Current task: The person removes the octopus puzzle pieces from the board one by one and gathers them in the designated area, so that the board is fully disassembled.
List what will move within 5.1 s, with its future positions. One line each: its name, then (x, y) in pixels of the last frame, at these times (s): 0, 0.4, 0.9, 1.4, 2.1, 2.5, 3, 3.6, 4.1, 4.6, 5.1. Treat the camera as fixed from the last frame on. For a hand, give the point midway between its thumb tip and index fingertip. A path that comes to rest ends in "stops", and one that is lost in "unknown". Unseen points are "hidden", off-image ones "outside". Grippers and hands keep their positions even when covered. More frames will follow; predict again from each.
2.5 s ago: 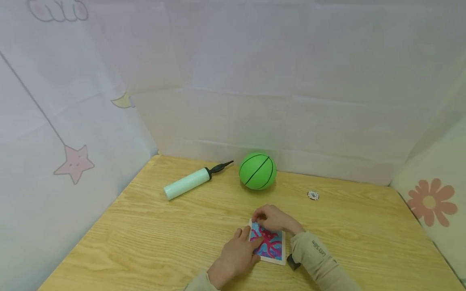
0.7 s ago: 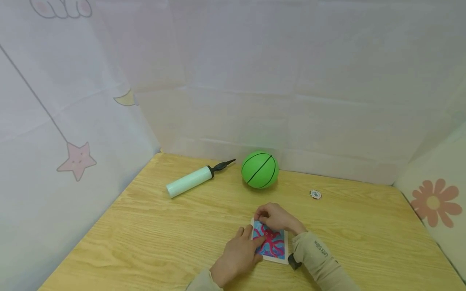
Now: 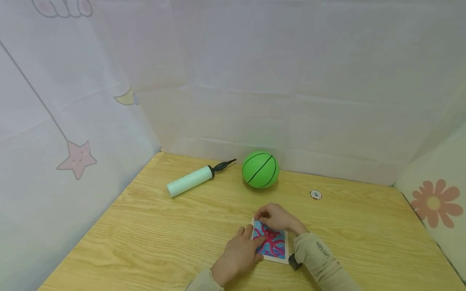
blue and pink puzzle piece: (258, 226) (258, 226) (258, 225) (260, 224) (272, 221) (281, 220) (293, 221) (301, 225) stops
right hand: (252, 221) (252, 220) (252, 222) (254, 220) (266, 217) (275, 216) (287, 217) (294, 221) stops

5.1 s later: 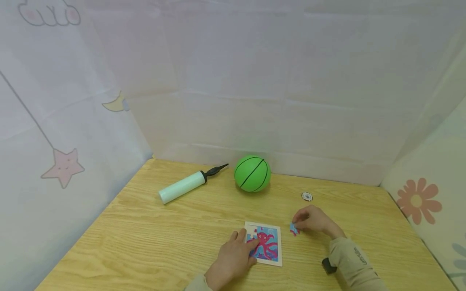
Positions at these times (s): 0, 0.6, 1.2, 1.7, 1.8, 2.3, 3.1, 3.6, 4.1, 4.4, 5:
right hand: (288, 225) (283, 218) (259, 221) (252, 225) (252, 226) stops

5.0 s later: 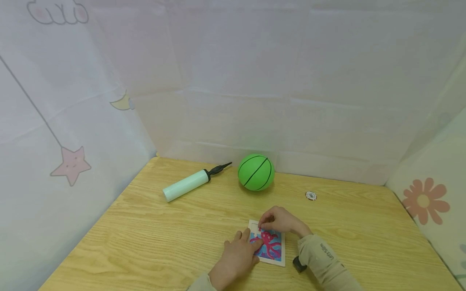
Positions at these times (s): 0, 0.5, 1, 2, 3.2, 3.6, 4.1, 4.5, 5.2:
blue and pink puzzle piece: (265, 231) (265, 229) (265, 228) (266, 225) (304, 225) (319, 228) (322, 232) (320, 230) (318, 230)
right hand: (254, 227) (257, 227) (257, 227) (260, 225) (298, 223) (311, 226) stops

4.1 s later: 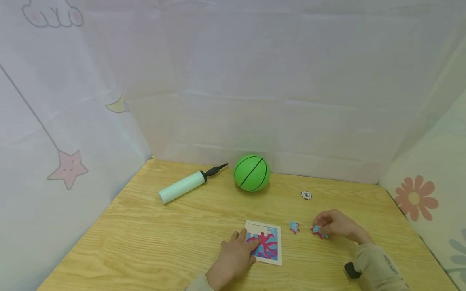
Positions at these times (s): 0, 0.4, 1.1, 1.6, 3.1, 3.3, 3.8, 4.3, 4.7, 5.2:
right hand: (310, 228) (308, 227) (307, 228) (307, 229) (260, 228) stops

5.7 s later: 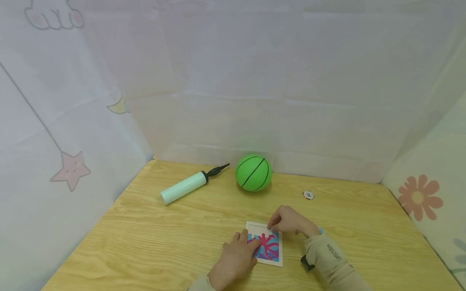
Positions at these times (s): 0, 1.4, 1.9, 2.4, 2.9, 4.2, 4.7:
blue and pink puzzle piece: (274, 234) (274, 234) (274, 234) (274, 233) (274, 231) (280, 230) (293, 228)
right hand: (265, 229) (264, 228) (265, 228) (267, 231) (265, 233) (273, 229) (285, 225)

